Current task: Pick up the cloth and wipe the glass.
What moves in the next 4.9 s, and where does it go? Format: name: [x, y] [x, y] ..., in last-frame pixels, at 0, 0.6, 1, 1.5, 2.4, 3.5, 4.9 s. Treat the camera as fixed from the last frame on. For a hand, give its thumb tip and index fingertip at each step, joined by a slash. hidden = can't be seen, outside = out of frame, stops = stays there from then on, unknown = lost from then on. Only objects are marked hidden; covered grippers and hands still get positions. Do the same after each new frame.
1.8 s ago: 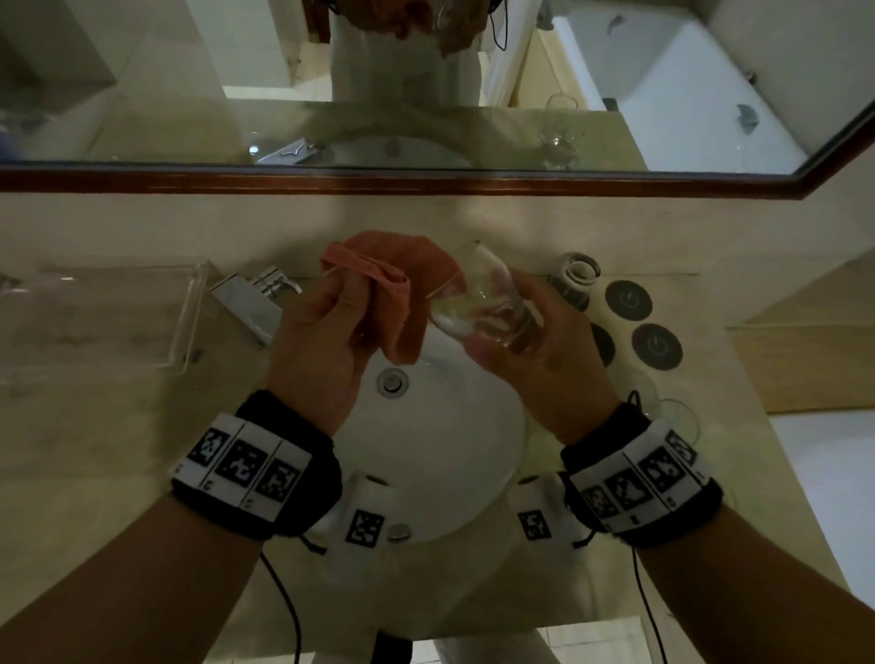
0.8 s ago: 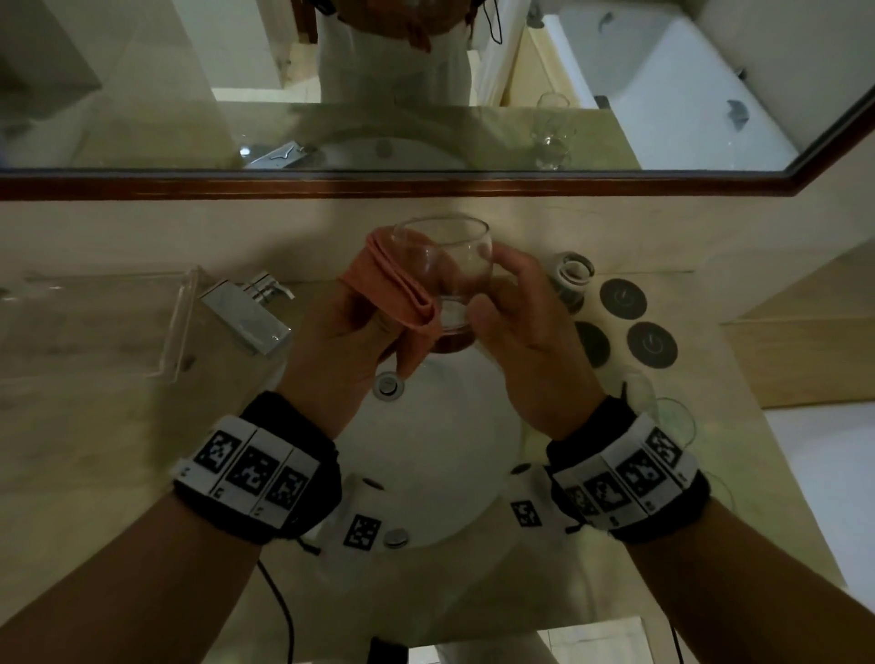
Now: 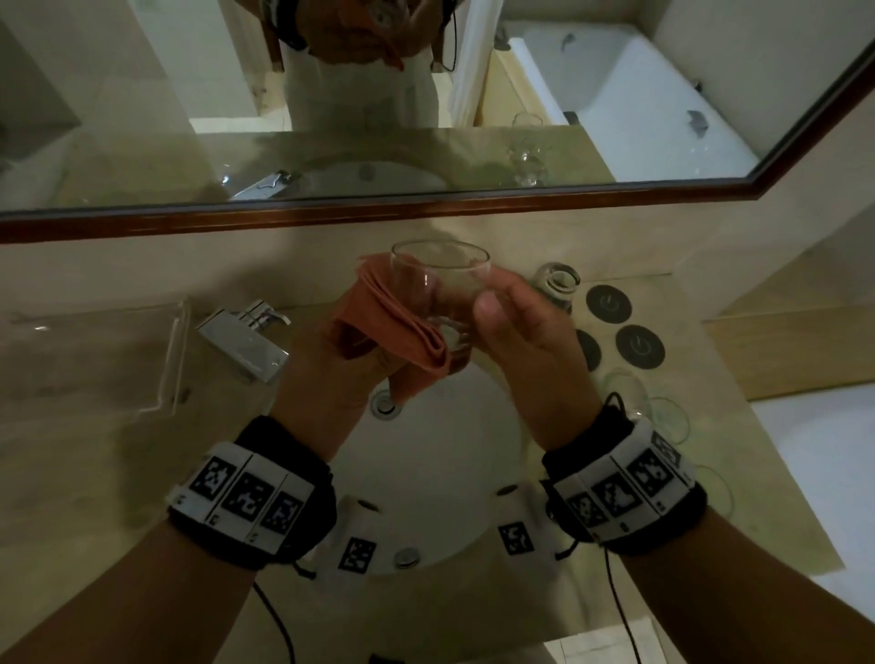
orange cloth: [396, 323] [464, 300] [581, 284] [616, 291] [610, 303] [427, 369] [372, 349]
clear drinking glass: [440, 294] [523, 282] [675, 248] [636, 285] [619, 290] stops
clear drinking glass: [649, 408] [649, 408] [649, 408] [649, 408] [649, 408] [472, 355] [430, 352]
left hand: [421, 330]/[414, 304] [451, 298]/[478, 291] [559, 263]/[569, 260] [606, 271]/[604, 270] [607, 324]/[614, 291] [416, 366]/[440, 355] [375, 365]/[397, 332]
right hand: [470, 296]/[459, 277] [495, 317]/[534, 251] [657, 257]/[672, 234] [622, 296]/[639, 274] [638, 361]/[640, 330] [458, 379]/[456, 316] [392, 379]/[409, 312]

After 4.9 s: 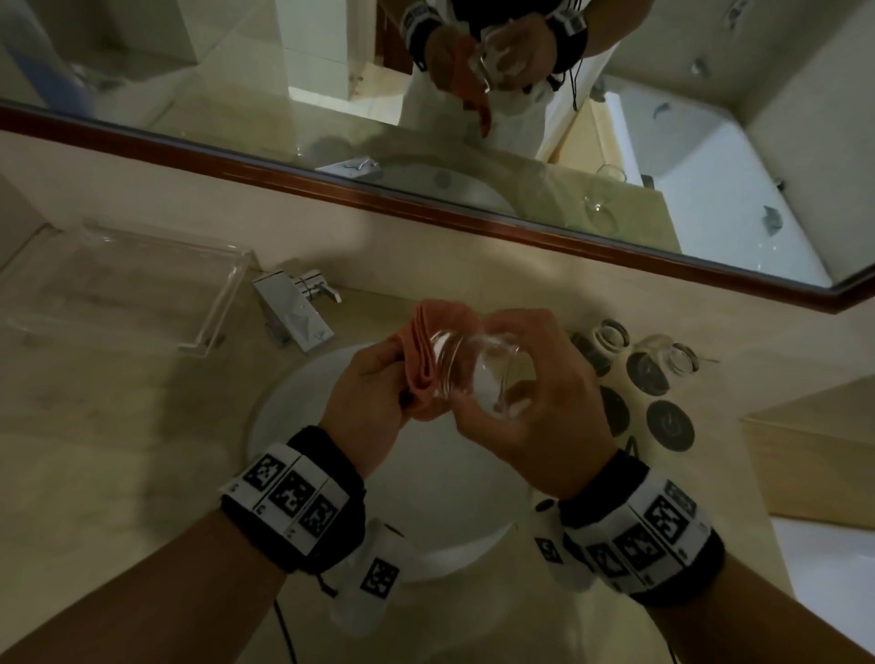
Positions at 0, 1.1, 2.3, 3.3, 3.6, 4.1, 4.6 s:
orange cloth: [429, 353] [446, 343] [456, 332] [468, 349] [479, 349] [499, 357] [492, 359]
clear drinking glass: [481, 372] [490, 338] [500, 324] [511, 328] [520, 329] [541, 364] [518, 356]
left hand: [425, 369]/[462, 344] [465, 355]/[462, 329] [484, 345]/[472, 312] [498, 377]/[489, 328] [504, 375]/[501, 330] [498, 347]/[518, 348] [510, 352]/[508, 349]
right hand: [450, 390]/[485, 328] [493, 371]/[520, 296] [528, 327]/[514, 317] [523, 351]/[519, 319] [551, 346]/[524, 323] [495, 390]/[528, 315] [484, 376]/[520, 298]

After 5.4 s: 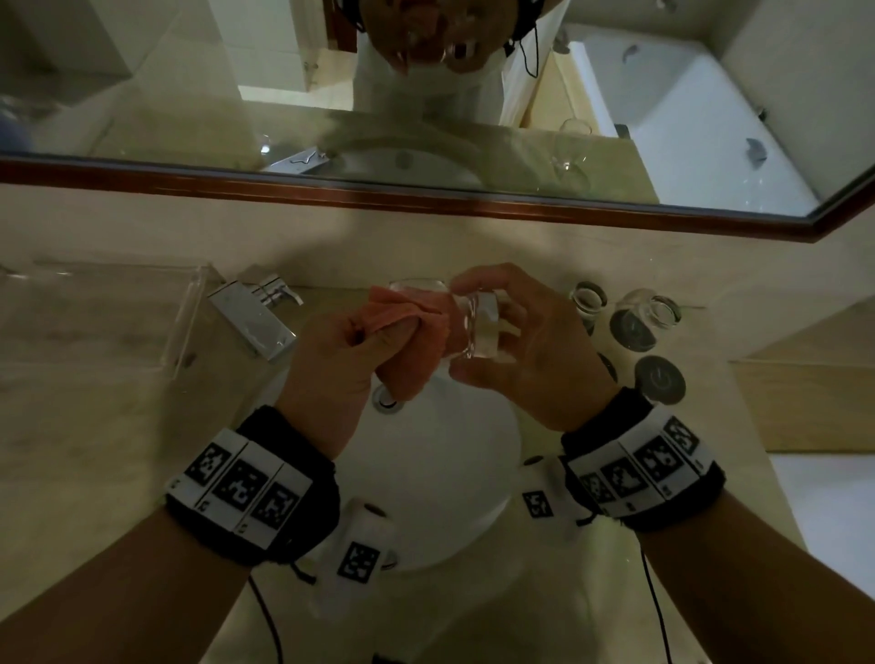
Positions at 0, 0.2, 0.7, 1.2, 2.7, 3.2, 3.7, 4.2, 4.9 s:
orange cloth: [413, 333] [415, 331] [426, 333] [419, 332] [368, 306] [567, 342] [622, 352] [601, 354] [605, 384]
clear drinking glass: [448, 322] [444, 318] [453, 324] [453, 319] [479, 311] [609, 347] [636, 351] [607, 359] [603, 364]
clear drinking glass: hidden hidden hidden hidden hidden hidden [715, 535] [715, 535] [700, 499]
left hand: [417, 315]/[428, 311] [418, 308]/[432, 304] [431, 313]/[442, 308] [422, 309]/[437, 308] [374, 296]/[388, 283] [581, 373]/[594, 314] [637, 365]/[645, 343] [617, 366]/[615, 357] [615, 387]/[611, 393]
right hand: [449, 373]/[458, 297] [463, 300]/[458, 301] [467, 302]/[464, 308] [460, 341]/[467, 305] [463, 351]/[500, 286] [578, 375]/[609, 318] [629, 367]/[634, 335] [601, 374]/[604, 346] [668, 466]/[684, 423]

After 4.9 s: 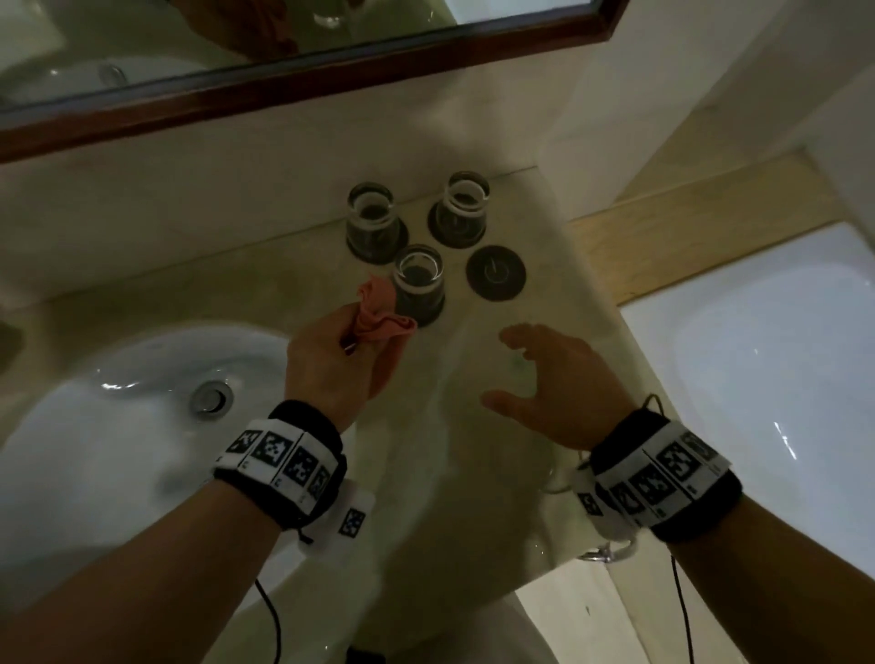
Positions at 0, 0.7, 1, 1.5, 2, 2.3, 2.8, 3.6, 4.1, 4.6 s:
orange cloth: [383, 322] [386, 377] [152, 394] outside outside outside outside outside outside outside
clear drinking glass: [504, 431] [441, 406] [140, 400] outside outside hidden hidden hidden hidden hidden
left hand: [396, 320]/[394, 329] [401, 406]/[404, 363] [192, 438]/[179, 380] outside outside outside outside outside outside outside
right hand: [479, 394]/[499, 329] [425, 450]/[436, 348] [134, 483]/[205, 315] outside outside unknown

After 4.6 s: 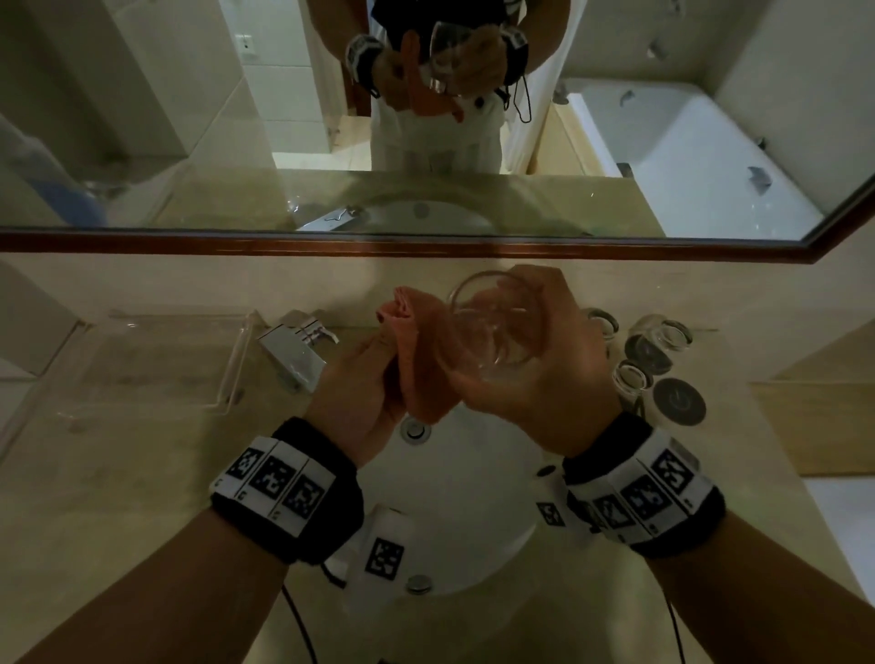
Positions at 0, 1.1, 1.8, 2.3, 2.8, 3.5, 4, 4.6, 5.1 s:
orange cloth: [420, 353] [427, 367] [428, 367] [428, 364] [432, 359] [458, 362] [462, 336] [449, 345] [443, 346]
clear drinking glass: [495, 324] [461, 362] [464, 358] [465, 356] [468, 352] [490, 367] [508, 318] [486, 325] [506, 316]
left hand: [404, 317]/[445, 323] [433, 353]/[454, 351] [427, 346]/[452, 345] [427, 339]/[449, 342] [427, 334]/[452, 337] [451, 337]/[472, 350] [473, 341]/[489, 331] [473, 346]/[466, 312] [442, 334]/[471, 325]
right hand: [443, 371]/[496, 283] [461, 344]/[462, 345] [469, 398]/[469, 338] [468, 402]/[465, 337] [467, 397]/[472, 331] [478, 425]/[486, 358] [488, 385]/[525, 291] [529, 321]/[519, 299] [481, 357]/[514, 274]

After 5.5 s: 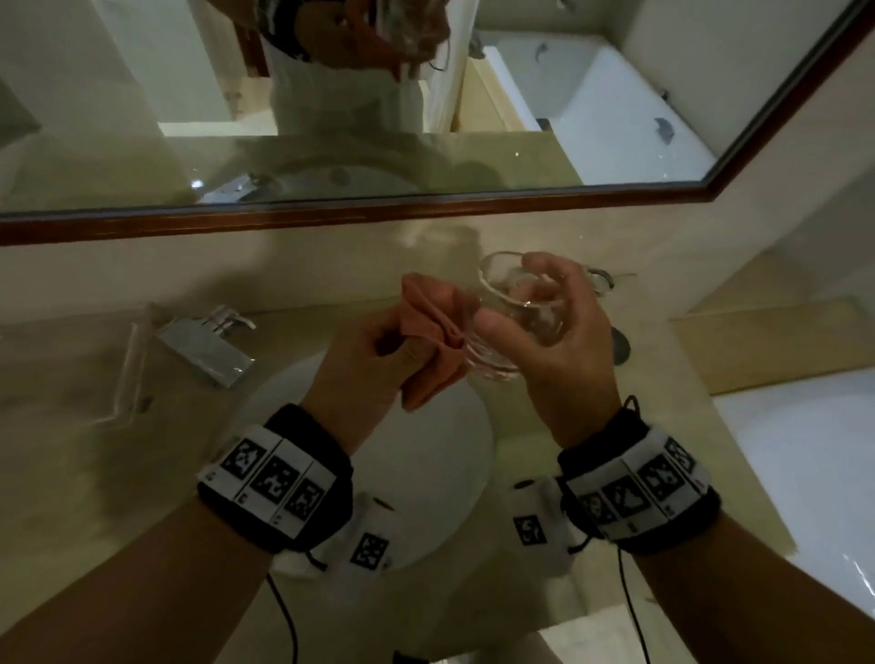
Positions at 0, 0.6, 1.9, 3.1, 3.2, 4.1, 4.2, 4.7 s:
orange cloth: [432, 335] [633, 316] [603, 292] outside outside outside outside outside
clear drinking glass: [513, 312] [685, 316] [647, 312] hidden hidden hidden hidden [183, 355]
left hand: [441, 326]/[448, 349] [652, 311]/[645, 320] [614, 279]/[597, 282] outside outside outside outside outside
right hand: [475, 318]/[519, 266] [698, 304]/[671, 308] [621, 313]/[639, 281] [29, 460]/outside [9, 448]/outside outside outside outside

